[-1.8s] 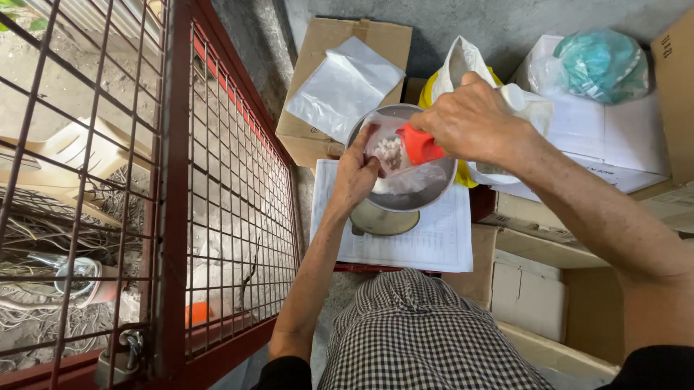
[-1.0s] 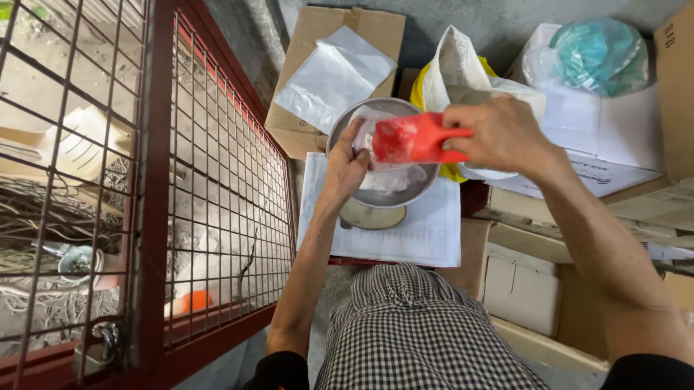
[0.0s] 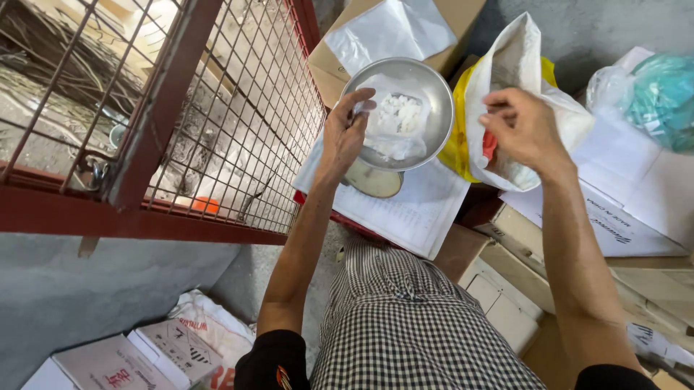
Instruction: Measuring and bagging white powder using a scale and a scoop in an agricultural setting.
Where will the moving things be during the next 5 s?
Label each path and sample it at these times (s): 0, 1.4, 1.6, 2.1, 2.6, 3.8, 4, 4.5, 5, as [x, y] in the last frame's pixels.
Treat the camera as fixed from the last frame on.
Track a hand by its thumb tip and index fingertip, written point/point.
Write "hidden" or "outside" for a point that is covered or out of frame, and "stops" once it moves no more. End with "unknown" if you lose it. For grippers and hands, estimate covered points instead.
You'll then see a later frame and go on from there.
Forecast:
red plastic scoop: [490, 144] [490, 144] [490, 144] [490, 144] [490, 144] [490, 144] [490, 144] [490, 144] [496, 126]
clear plastic bag of white powder: [396, 117] [399, 62] [399, 84] [401, 79] [398, 86] [399, 103] [393, 106] [390, 111] [393, 115]
left hand: [364, 115]/[369, 92] [377, 62]/[382, 70] [379, 82]/[382, 78] [364, 50]/[367, 58] [368, 61]/[371, 68] [371, 77]/[371, 65] [376, 78]/[361, 52] [371, 108]/[363, 74] [456, 135]/[465, 119]
right hand: [482, 120]/[488, 101] [439, 45]/[440, 43] [433, 76]/[437, 73] [453, 61]/[451, 61] [457, 56]/[458, 52] [433, 84]/[437, 75] [428, 87]/[427, 78] [425, 129]/[407, 121] [503, 145]/[501, 139]

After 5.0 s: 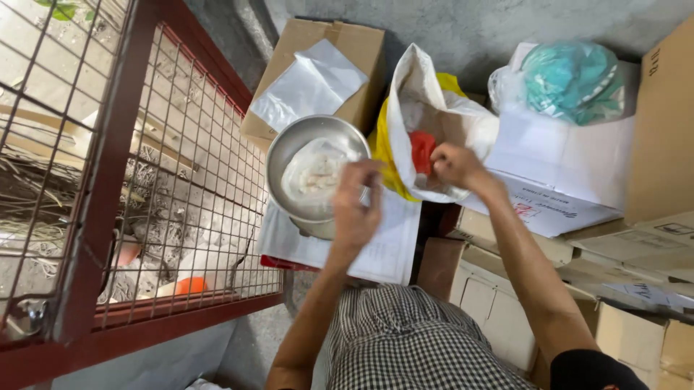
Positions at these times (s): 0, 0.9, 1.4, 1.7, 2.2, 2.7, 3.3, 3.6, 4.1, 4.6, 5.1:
red plastic scoop: [422, 149] [414, 151] [429, 137] [427, 134] [420, 142] [417, 139] [437, 144] [450, 144] [431, 149] [342, 171] [328, 161]
clear plastic bag of white powder: [317, 175] [317, 175] [317, 175] [317, 175] [317, 175] [317, 175] [317, 175] [317, 175] [317, 175] [322, 165] [324, 160]
left hand: [376, 181]/[377, 165] [400, 176]/[398, 167] [396, 174]/[395, 165] [399, 179]/[397, 169] [395, 177]/[396, 173] [398, 190]/[394, 177] [411, 202]/[395, 184] [421, 242]/[425, 234] [288, 162]/[271, 143] [306, 148]/[305, 141] [307, 140]/[314, 137]
right hand: [437, 163]/[433, 157] [411, 158]/[428, 148] [430, 151]/[434, 154] [421, 152]/[425, 149] [415, 156]/[419, 153] [419, 150]/[423, 141] [444, 161]/[456, 157] [462, 164]/[474, 168] [457, 176]/[471, 183] [369, 189]/[378, 175] [346, 159]/[339, 155]

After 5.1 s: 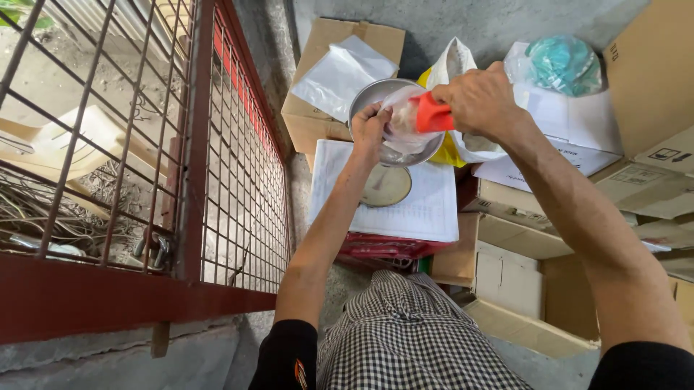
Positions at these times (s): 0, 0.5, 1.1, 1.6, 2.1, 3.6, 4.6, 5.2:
red plastic scoop: [432, 113] [426, 108] [457, 113] [454, 120] [450, 121] hidden [484, 104] [484, 104]
clear plastic bag of white powder: [403, 126] [401, 126] [397, 123] [399, 130] [405, 130] [416, 123] [420, 85] [422, 72]
left hand: [389, 107]/[393, 105] [385, 107]/[390, 103] [383, 115]/[374, 104] [383, 116]/[372, 111] [389, 117]/[385, 112] [403, 129]/[388, 121] [396, 45]/[397, 40] [392, 13]/[390, 8]
right hand: [453, 107]/[444, 106] [451, 114]/[450, 100] [483, 126]/[491, 111] [482, 127]/[486, 113] [474, 127]/[478, 116] [465, 102]/[464, 92] [458, 46]/[463, 33] [483, 20]/[491, 8]

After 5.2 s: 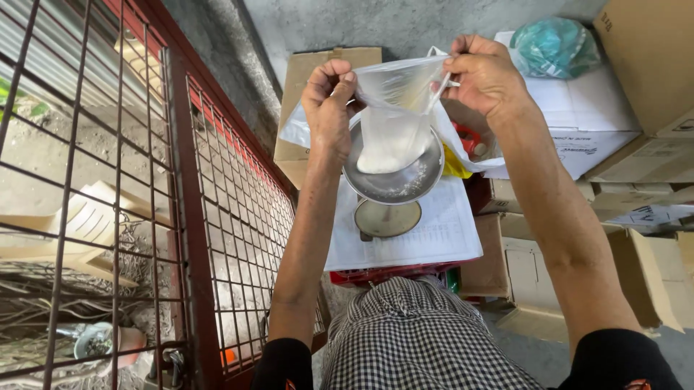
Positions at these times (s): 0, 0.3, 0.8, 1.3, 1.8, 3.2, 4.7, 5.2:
clear plastic bag of white powder: [394, 122] [391, 114] [399, 118] [402, 129] [399, 143] [393, 146] [476, 168] [536, 234]
left hand: [350, 73]/[347, 69] [330, 74]/[327, 69] [358, 73]/[354, 65] [377, 131]/[365, 97] [413, 170]/[402, 132] [382, 148]/[386, 145] [481, 149]/[476, 143] [556, 214]/[550, 211]
right hand: [448, 61]/[455, 48] [472, 21]/[482, 8] [394, 175]/[404, 129] [393, 125]/[395, 110] [372, 112]/[373, 104] [389, 88]/[388, 79] [520, 211]/[511, 223] [566, 189]/[564, 201]

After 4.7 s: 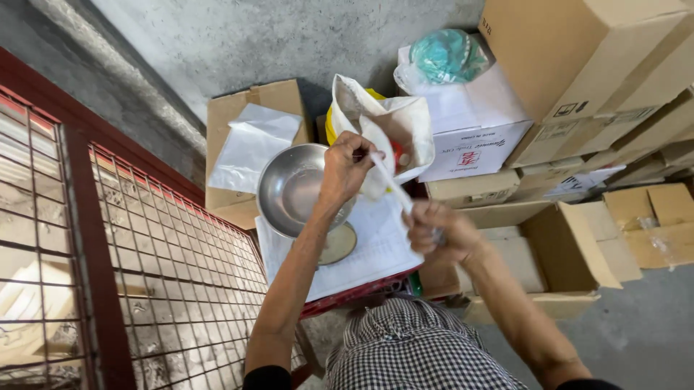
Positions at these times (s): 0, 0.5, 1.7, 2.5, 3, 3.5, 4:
clear plastic bag of white powder: [376, 179] [454, 226] [398, 238] [394, 233] [394, 233] [394, 235] [387, 236]
left hand: [381, 158]/[374, 153] [463, 205]/[457, 202] [389, 235]/[387, 231] [392, 232]/[389, 229] [395, 232]/[395, 230] [397, 236]/[394, 231] [384, 238]/[385, 236]
right hand: [420, 213]/[416, 227] [473, 176]/[475, 187] [405, 237]/[397, 227] [399, 227]/[399, 225] [400, 226]/[398, 224] [397, 229]/[396, 228] [399, 239]/[397, 235]

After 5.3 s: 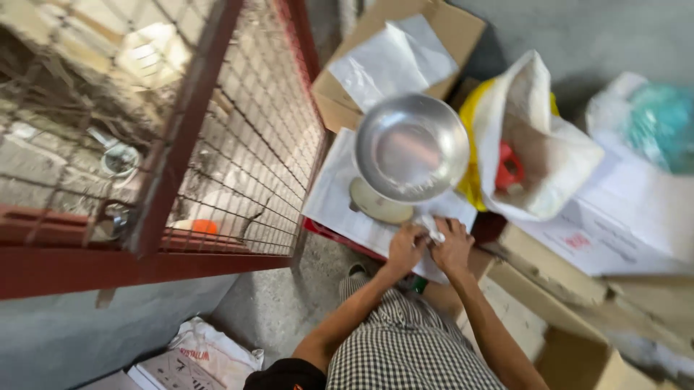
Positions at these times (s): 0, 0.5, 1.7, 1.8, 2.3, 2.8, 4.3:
clear plastic bag of white powder: [427, 229] [411, 256] outside outside outside outside hidden
left hand: [428, 239]/[426, 234] [384, 242]/[383, 236] outside outside outside outside [453, 354]/[438, 329]
right hand: [429, 240]/[435, 218] [422, 251]/[416, 243] outside outside outside outside [458, 352]/[454, 332]

